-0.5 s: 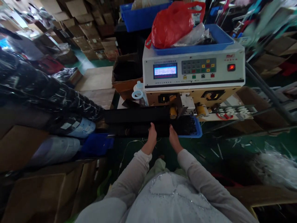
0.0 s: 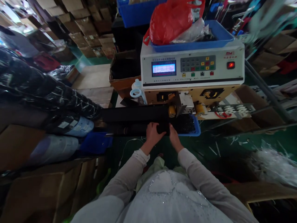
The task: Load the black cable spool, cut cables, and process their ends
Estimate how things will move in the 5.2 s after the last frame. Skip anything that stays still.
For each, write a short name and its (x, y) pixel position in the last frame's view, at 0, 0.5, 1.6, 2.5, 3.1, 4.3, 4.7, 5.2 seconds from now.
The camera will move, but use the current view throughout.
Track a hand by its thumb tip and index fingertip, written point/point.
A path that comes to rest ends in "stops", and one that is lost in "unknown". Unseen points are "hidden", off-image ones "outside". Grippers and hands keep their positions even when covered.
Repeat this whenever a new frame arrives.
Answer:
left hand: (164, 132)/(158, 125) (153, 127)/(153, 123) (153, 128)/(154, 128) (152, 130)/(154, 128) (154, 128)/(155, 128) (163, 133)/(163, 124) (161, 133)/(163, 129) (158, 133)/(161, 127)

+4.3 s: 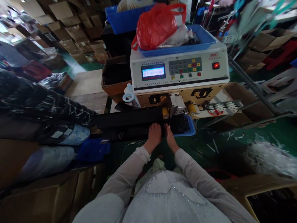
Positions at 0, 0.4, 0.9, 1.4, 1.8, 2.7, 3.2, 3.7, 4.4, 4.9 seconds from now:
bundle of short black cut cables: (162, 131) (161, 130) (158, 131) hidden hidden (262, 120) outside outside outside hidden
right hand: (169, 126)/(164, 122) (176, 129)/(170, 124) (191, 132)/(186, 132) (241, 109)/(243, 103) outside/(296, 106) outside outside outside outside outside

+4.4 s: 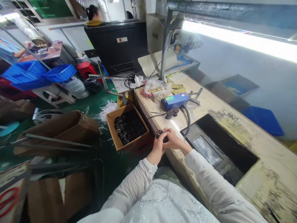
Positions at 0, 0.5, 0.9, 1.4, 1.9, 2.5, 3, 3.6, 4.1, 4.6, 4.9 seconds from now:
bundle of short black cut cables: (161, 135) (167, 129) (167, 124) (172, 125) (173, 127) (171, 128) (171, 127) (171, 126) (171, 125) (174, 124) (171, 125)
left hand: (166, 133)/(166, 130) (171, 127)/(171, 124) (173, 128)/(169, 122) (163, 118)/(172, 120) (166, 120)/(170, 119) (165, 124)/(163, 118) (165, 124)/(165, 118) (165, 122)/(168, 121) (166, 117)/(174, 119) (173, 121)/(175, 120) (176, 126)/(178, 127)
right hand: (162, 146)/(160, 135) (165, 138)/(164, 132) (163, 133)/(163, 130) (169, 134)/(168, 131) (170, 134)/(169, 132) (168, 134)/(168, 132) (168, 133)/(167, 131) (170, 131)/(171, 130) (169, 131)/(170, 130) (170, 130)/(169, 128) (167, 133)/(166, 131)

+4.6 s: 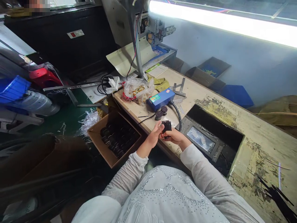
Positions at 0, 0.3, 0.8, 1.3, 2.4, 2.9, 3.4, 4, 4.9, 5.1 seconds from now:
bundle of short black cut cables: (166, 128) (163, 130) (160, 132) (156, 127) (160, 130) (160, 130) (159, 129) (160, 129) (157, 127) (158, 128)
left hand: (165, 126)/(166, 123) (168, 132)/(171, 129) (167, 134)/(168, 124) (163, 127)/(159, 119) (164, 131)/(161, 121) (165, 131)/(160, 119) (165, 131)/(157, 117) (165, 131)/(157, 117) (162, 127)/(159, 122) (162, 125)/(158, 122)
right hand: (163, 136)/(162, 134) (161, 142)/(160, 138) (158, 142)/(157, 141) (159, 134)/(162, 123) (162, 136)/(162, 122) (163, 137)/(160, 125) (163, 138)/(158, 127) (164, 140)/(157, 131) (161, 136)/(164, 124) (158, 136)/(159, 125)

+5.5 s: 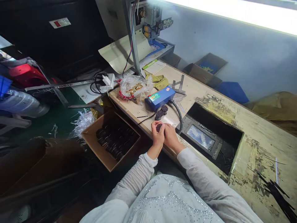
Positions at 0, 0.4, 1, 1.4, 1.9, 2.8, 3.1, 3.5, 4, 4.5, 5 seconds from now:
bundle of short black cut cables: (159, 128) (164, 130) (164, 131) (163, 135) (160, 135) (160, 129) (160, 130) stops
left hand: (163, 124)/(159, 123) (161, 127)/(156, 121) (160, 137)/(160, 123) (170, 141)/(172, 130) (166, 135)/(167, 126) (165, 130)/(163, 120) (165, 130)/(162, 120) (165, 132)/(160, 120) stops
right hand: (160, 133)/(159, 127) (164, 133)/(162, 128) (162, 140)/(160, 136) (163, 149)/(159, 145) (160, 145)/(158, 144) (159, 136)/(162, 123) (160, 136)/(162, 123) (163, 139)/(157, 125) (164, 141)/(156, 127) (165, 142)/(156, 129) (165, 139)/(157, 126)

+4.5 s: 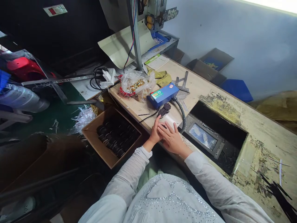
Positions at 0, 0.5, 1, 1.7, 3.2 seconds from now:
bundle of short black cut cables: (161, 130) (161, 130) (162, 130) (167, 134) (169, 134)
left hand: (167, 129)/(160, 116) (166, 131)/(161, 116) (167, 130)/(163, 118) (175, 137)/(171, 129) (178, 140)/(178, 132)
right hand: (167, 141)/(158, 128) (168, 138)/(159, 125) (169, 137)/(165, 122) (164, 148)/(163, 140) (163, 146)/(162, 140)

